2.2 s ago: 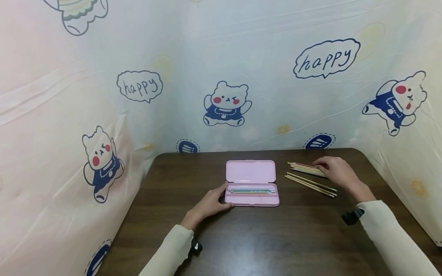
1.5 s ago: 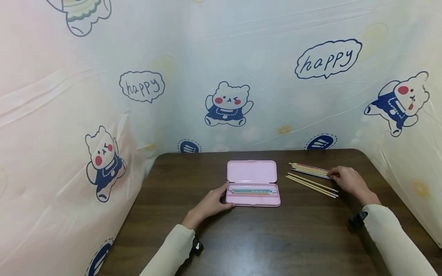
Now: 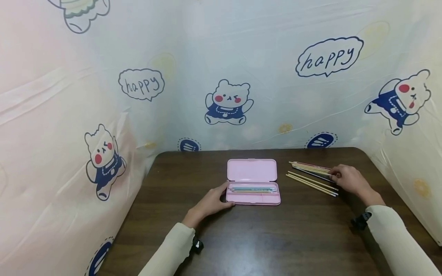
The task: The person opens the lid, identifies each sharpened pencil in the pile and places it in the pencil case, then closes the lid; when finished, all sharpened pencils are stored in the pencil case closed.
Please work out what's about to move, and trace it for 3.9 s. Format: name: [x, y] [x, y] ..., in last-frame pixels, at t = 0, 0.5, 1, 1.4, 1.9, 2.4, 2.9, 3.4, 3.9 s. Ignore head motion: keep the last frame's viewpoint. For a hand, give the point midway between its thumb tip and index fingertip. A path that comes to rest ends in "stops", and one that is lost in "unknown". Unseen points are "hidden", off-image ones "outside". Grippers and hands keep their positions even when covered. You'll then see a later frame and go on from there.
pale yellow pencil: [314, 169] [311, 164] [294, 157] [279, 155] [265, 161] [260, 171] [256, 182] [253, 186] [254, 186]
right hand: [325, 176] [318, 167] [300, 159] [285, 157] [273, 161] [263, 171] [259, 182] [256, 186] [258, 187]

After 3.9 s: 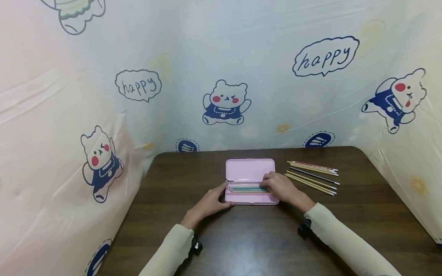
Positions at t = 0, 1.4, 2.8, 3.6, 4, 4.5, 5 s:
peach pencil: hidden [311, 167] [312, 167] [311, 166] [307, 162] [293, 157] [277, 155]
right hand: [257, 187] [309, 162] [321, 173] [320, 172] [315, 166] [301, 159] [287, 158]

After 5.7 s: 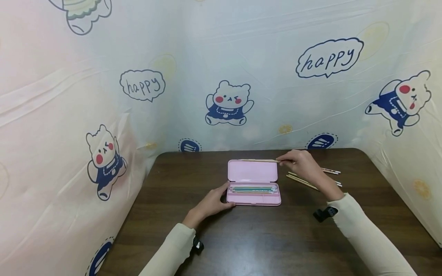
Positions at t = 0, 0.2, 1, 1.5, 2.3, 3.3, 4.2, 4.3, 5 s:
peach pencil: [265, 161] [262, 164] [255, 180] [254, 184] stops
right hand: [274, 162] [269, 165] [263, 180] [261, 185] [260, 186] [313, 159] [321, 170] stops

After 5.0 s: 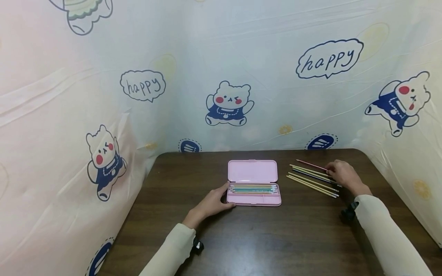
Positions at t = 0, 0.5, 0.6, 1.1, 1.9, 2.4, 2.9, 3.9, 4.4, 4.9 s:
red pencil: [318, 166] [314, 159] [313, 158] [301, 152] [273, 155] [261, 167] [254, 183] [253, 188] stops
right hand: [321, 171] [318, 164] [317, 163] [303, 155] [280, 157] [266, 169] [258, 183] [257, 185] [254, 163] [250, 162]

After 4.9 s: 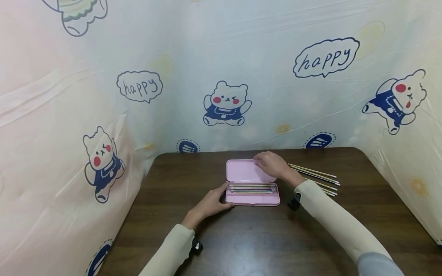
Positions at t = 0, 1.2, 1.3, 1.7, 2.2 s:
pink pencil case with hinged lid: [252, 181] [253, 192] stops
right hand: [248, 162] [238, 200] unknown

